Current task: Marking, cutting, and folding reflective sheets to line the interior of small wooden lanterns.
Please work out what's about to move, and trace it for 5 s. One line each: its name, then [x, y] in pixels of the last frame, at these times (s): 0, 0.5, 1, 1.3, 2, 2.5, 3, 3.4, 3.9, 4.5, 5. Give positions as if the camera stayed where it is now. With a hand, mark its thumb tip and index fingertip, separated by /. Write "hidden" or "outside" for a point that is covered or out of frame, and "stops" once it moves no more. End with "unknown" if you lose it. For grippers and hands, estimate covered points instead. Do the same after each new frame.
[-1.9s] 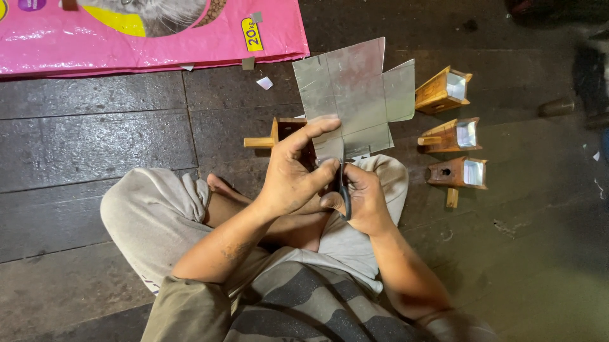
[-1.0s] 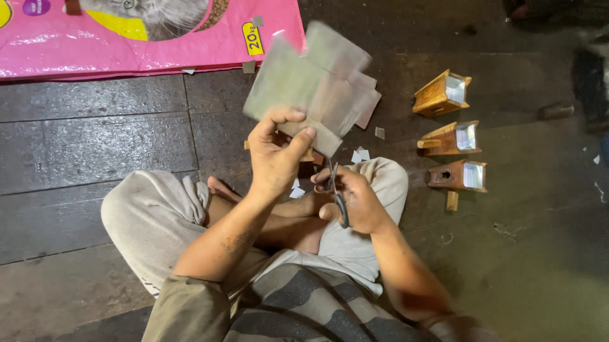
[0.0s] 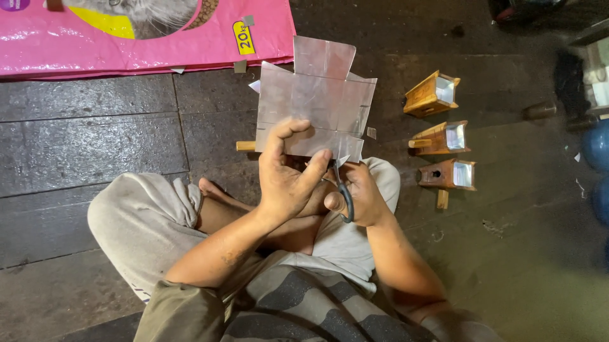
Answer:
reflective metal sheet: [315, 102] [316, 103] [319, 106] [320, 107] [321, 111] [324, 112] [323, 110] [321, 110] [352, 122] [359, 130] [342, 116]
black-handled scissors: [341, 186] [340, 188] [342, 191] [345, 193] [344, 195] [343, 195] [340, 189] [338, 190] [387, 184] [398, 181] [367, 189]
left hand: [325, 150]/[303, 121] [327, 154]/[305, 126] [330, 156]/[311, 129] [329, 158]/[307, 132] [328, 164]/[308, 141] [331, 165]/[313, 142] [329, 162]/[312, 136] [328, 163]/[304, 132] [338, 170]/[314, 125] [340, 175]/[316, 118] [324, 160]/[266, 90]
right hand: [319, 197]/[321, 188] [323, 205]/[326, 191] [320, 201]/[320, 191] [323, 212]/[318, 185] [320, 219]/[313, 175] [320, 216]/[315, 187] [309, 214]/[317, 192] [309, 203]/[322, 192] [350, 168]/[376, 160] [372, 169]/[379, 168] [342, 181]/[372, 147]

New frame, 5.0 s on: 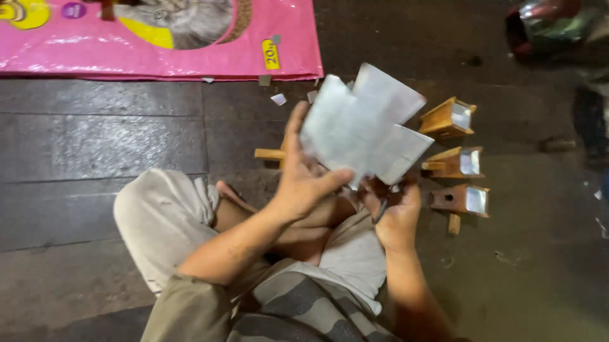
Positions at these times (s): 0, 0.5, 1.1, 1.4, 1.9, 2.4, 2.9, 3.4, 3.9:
reflective metal sheet: [364, 128] [399, 144] [368, 113] [373, 119] [377, 124] [375, 127] [380, 129] [380, 127] [379, 124]
black-handled scissors: [381, 201] [454, 185] [353, 213] [356, 199] [356, 194] [356, 199] stops
left hand: [343, 167]/[294, 100] [360, 172]/[353, 140] [340, 158]/[326, 119] [340, 164]/[331, 123] [340, 170]/[331, 126] [341, 174]/[332, 131] [345, 178]/[337, 134] [345, 177]/[336, 132] [345, 177]/[331, 131]
right hand: [357, 192]/[388, 161] [423, 172]/[454, 171] [331, 227]/[333, 195] [332, 213]/[332, 188] [332, 205]/[334, 185] [336, 210]/[341, 193] [336, 209]/[342, 198] [327, 210]/[339, 199] [327, 214]/[342, 204]

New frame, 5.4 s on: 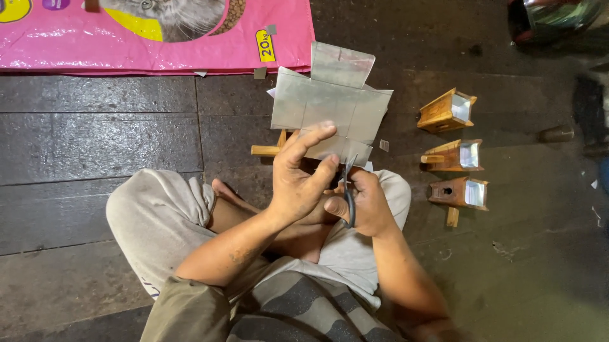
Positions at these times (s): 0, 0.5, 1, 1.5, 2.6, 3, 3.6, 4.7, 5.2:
reflective metal sheet: [333, 106] [336, 112] [338, 115] [341, 117] [333, 109] [347, 124] [355, 123] [316, 96] [312, 100]
black-handled scissors: [347, 192] [348, 195] [350, 198] [351, 199] [349, 189] [346, 177] [412, 161] [332, 157] [335, 151]
left hand: [335, 157]/[332, 126] [341, 161]/[335, 131] [342, 165]/[339, 136] [346, 167]/[343, 136] [342, 164]/[334, 130] [331, 167]/[327, 136] [337, 166]/[324, 131] [294, 118]/[284, 103] [290, 115]/[260, 78]
right hand: [318, 204]/[329, 187] [322, 206]/[331, 189] [322, 208]/[330, 192] [322, 204]/[328, 194] [313, 201]/[324, 190] [334, 176]/[346, 182] [372, 152]/[393, 149] [336, 164]/[337, 159] [314, 184]/[324, 167]

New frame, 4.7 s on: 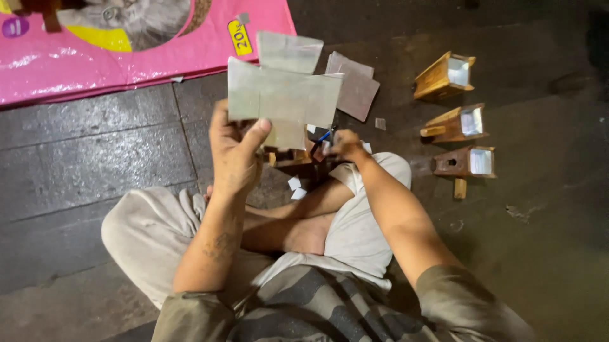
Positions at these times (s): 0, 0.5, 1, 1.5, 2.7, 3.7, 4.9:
reflective metal sheet: [284, 92] [280, 96] [283, 99] [328, 135] [332, 161] [336, 171] [325, 179]
small dark wooden block: hidden hidden [339, 136] [337, 137] [331, 165] [335, 177] [327, 179]
left hand: [264, 120]/[251, 105] [260, 117]/[220, 82] [265, 131]/[247, 106] [308, 156]/[300, 122] [321, 171]/[310, 131] [323, 181]/[313, 148] [318, 178]/[315, 157]
right hand: [330, 149]/[331, 144] [310, 174]/[319, 154] [329, 142]/[339, 132] [321, 155]/[352, 131] [341, 169]/[366, 130] [345, 181]/[369, 140] [333, 181]/[345, 157]

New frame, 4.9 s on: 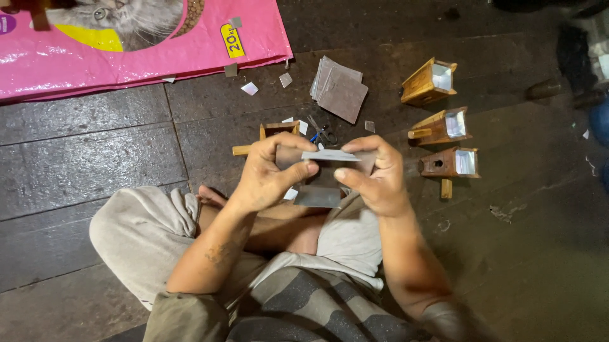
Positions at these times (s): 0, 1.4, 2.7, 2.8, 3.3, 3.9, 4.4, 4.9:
reflective metal sheet: [324, 174] [328, 155] [333, 168] [334, 170] [336, 154] [333, 160] stops
small dark wooden block: [326, 174] [330, 158] hidden hidden [340, 154] [335, 160] stops
left hand: [317, 173]/[315, 152] [329, 165]/[319, 142] [324, 172]/[325, 158] [323, 169]/[321, 148] [322, 160]/[307, 115] [329, 169]/[325, 140] [334, 173]/[330, 144] [329, 168]/[325, 136]
right hand: [331, 176]/[343, 152] [331, 161]/[348, 135] [333, 169]/[346, 157] [331, 164]/[345, 155] [338, 162]/[356, 124] [345, 163]/[359, 139] [342, 166]/[357, 139] [340, 163]/[355, 133]

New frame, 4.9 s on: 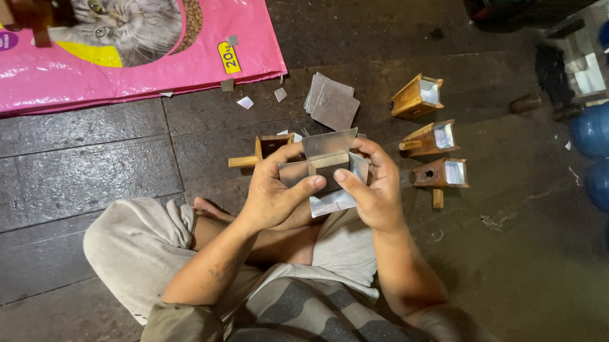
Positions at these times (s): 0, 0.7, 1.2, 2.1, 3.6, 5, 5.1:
reflective metal sheet: [328, 174] [321, 178] [318, 157] [318, 159] [321, 172] [313, 165] [319, 156]
small dark wooden block: [329, 172] [321, 177] [319, 158] [318, 160] hidden hidden hidden
left hand: [323, 177]/[319, 146] [317, 174]/[316, 149] [306, 163]/[290, 118] [309, 159]/[308, 135] [309, 169]/[313, 159] [299, 147]/[296, 142] [300, 153]/[298, 131]
right hand: [333, 173]/[348, 144] [327, 169]/[336, 157] [324, 159]/[338, 129] [321, 159]/[333, 140] [326, 169]/[334, 158] [334, 162]/[320, 150] [341, 154]/[325, 144]

